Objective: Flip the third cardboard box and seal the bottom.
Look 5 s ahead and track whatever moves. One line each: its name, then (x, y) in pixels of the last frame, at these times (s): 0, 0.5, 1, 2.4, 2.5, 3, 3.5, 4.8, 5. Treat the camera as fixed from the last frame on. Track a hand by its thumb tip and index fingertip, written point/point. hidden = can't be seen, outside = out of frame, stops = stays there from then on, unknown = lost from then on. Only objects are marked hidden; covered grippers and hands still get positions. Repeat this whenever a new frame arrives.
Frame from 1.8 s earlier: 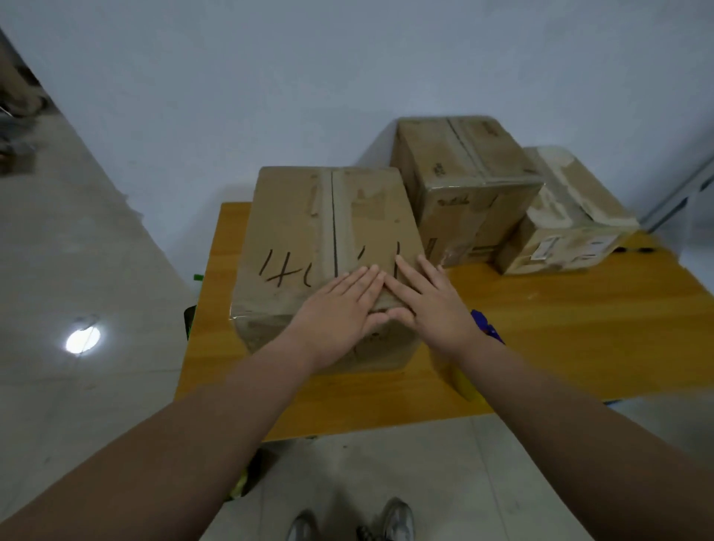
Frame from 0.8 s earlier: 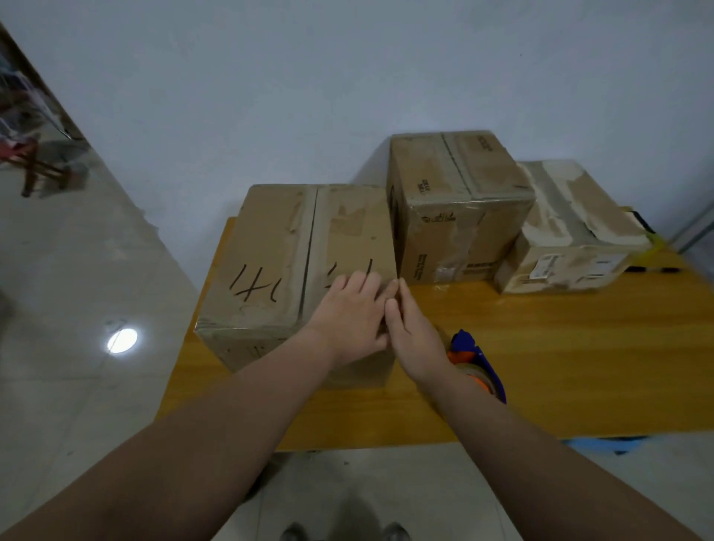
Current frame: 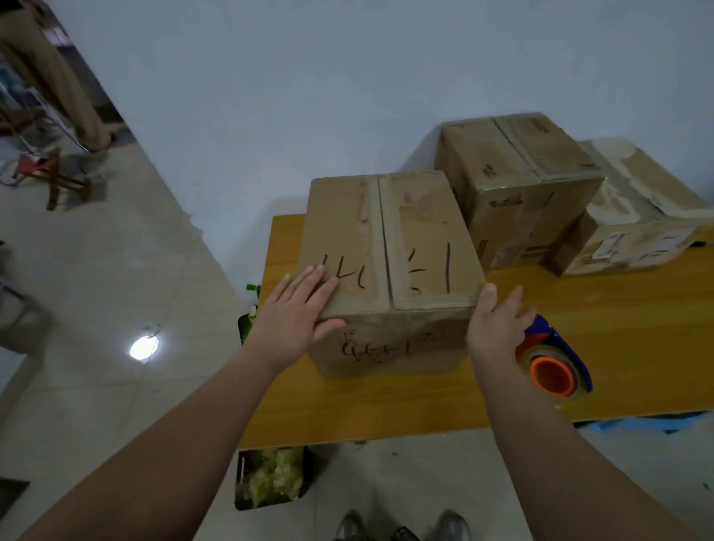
large cardboard box with black handwriting: (388, 271) (333, 276) (323, 278) (402, 247) stops
blue and orange tape dispenser: (551, 363) (551, 363) (551, 363) (547, 361) (543, 361) (505, 384) (432, 363) (421, 271) (420, 270)
left hand: (350, 314)/(334, 279) (325, 368)/(329, 318) (349, 314)/(339, 263) (488, 294)/(488, 250) (481, 315)/(480, 274) (454, 325)/(470, 379) (385, 332)/(389, 345) (298, 283)/(297, 313) (307, 291)/(304, 314)
right hand: (496, 283)/(522, 284) (384, 288)/(422, 286) (388, 264)/(439, 234) (551, 374)/(564, 338) (549, 373)/(559, 346) (519, 390)/(510, 343) (443, 374)/(432, 301) (394, 281)/(371, 245) (392, 281)/(370, 247)

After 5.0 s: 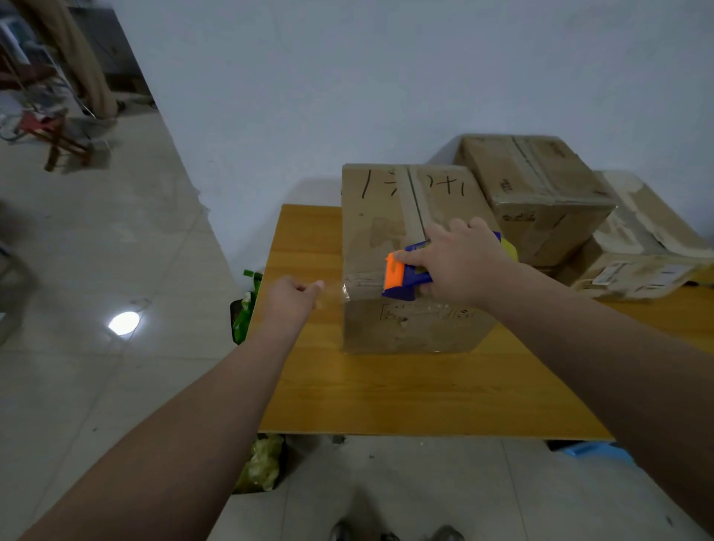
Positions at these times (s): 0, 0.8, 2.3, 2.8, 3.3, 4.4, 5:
blue and orange tape dispenser: (437, 269) (438, 271) (436, 269) (436, 269) (515, 265) (526, 271) (595, 273)
left hand: (318, 277)/(312, 300) (320, 270)/(326, 271) (352, 296)/(370, 278) (379, 313)/(370, 257) (370, 303)/(364, 258) (443, 308)/(423, 254) (447, 307)/(424, 256)
right hand: (408, 276)/(389, 241) (411, 279)/(390, 241) (410, 278)/(389, 240) (410, 283)/(392, 247) (479, 293)/(446, 236) (482, 296)/(457, 243) (540, 284)/(511, 242)

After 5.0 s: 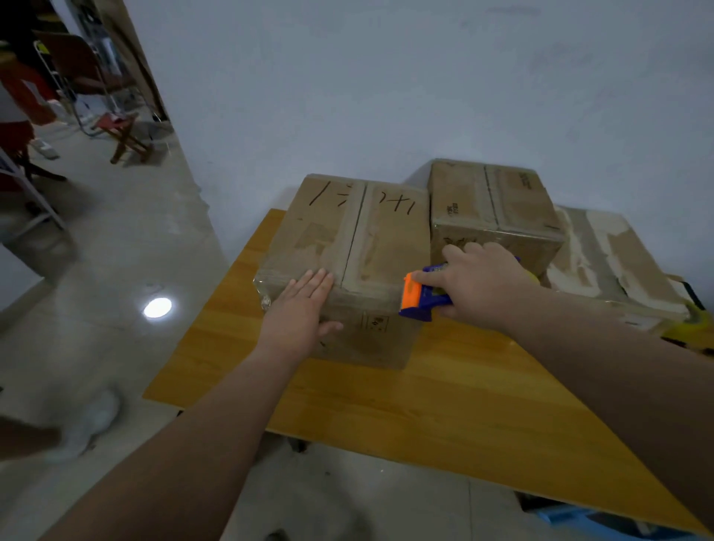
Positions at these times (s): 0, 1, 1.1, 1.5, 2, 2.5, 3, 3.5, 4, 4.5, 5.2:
blue and orange tape dispenser: (455, 292) (431, 290) (477, 303) (493, 318) (508, 323) (485, 340) (467, 396) (443, 382) (438, 392) stops
left hand: (345, 313)/(332, 261) (356, 302)/(368, 263) (350, 305)/(369, 265) (389, 331)/(396, 274) (398, 316)/(407, 274) (403, 310)/(404, 276) (404, 309)/(402, 275) (407, 311)/(400, 279) (419, 317)/(400, 282) (382, 319)/(391, 275) (365, 319)/(381, 275)
right hand: (425, 301)/(405, 257) (412, 314)/(395, 254) (454, 328)/(435, 263) (469, 330)/(454, 277) (498, 361)/(480, 297) (463, 340)/(452, 315) (445, 378)/(446, 366) (451, 360)/(462, 385) (428, 317)/(406, 331) (420, 334)/(431, 335) (407, 328)/(416, 311)

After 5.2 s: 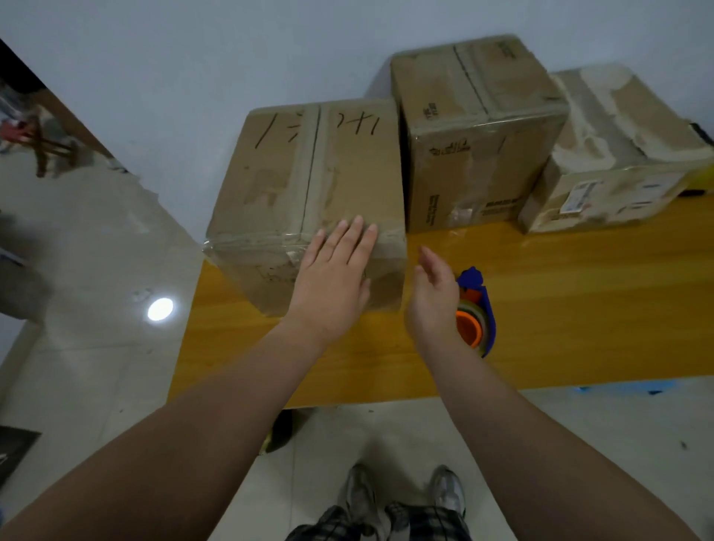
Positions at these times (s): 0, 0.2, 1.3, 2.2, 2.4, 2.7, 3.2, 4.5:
left hand: (367, 271)/(370, 217) (367, 271)/(370, 219) (360, 260)/(373, 213) (362, 258)/(372, 211) (330, 258)/(337, 212) (223, 278)/(223, 241) (223, 234)/(244, 211) (284, 233)/(301, 192)
right hand: (416, 267)/(420, 245) (390, 261)/(408, 234) (386, 268)/(414, 268) (382, 243)/(381, 196) (395, 240)/(375, 204) (393, 260)/(385, 217) (219, 223)/(247, 197) (311, 210)/(333, 183)

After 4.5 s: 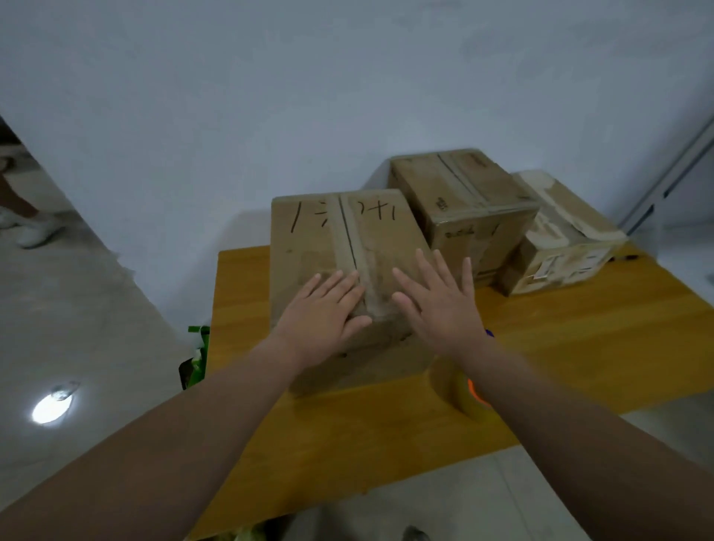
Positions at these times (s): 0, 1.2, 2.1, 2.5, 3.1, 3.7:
large cardboard box with black handwriting: (355, 284) (355, 284) (355, 284) (350, 287) (323, 307) (319, 257)
left hand: (372, 312)/(367, 273) (448, 311)/(421, 270) (314, 326)/(304, 292) (306, 345)/(298, 316) (247, 344)/(235, 292) (277, 283)/(260, 264)
right hand: (394, 291)/(394, 265) (441, 317)/(432, 274) (449, 280)/(460, 271) (380, 314)/(436, 308) (411, 264)/(416, 254) (380, 280)/(388, 249)

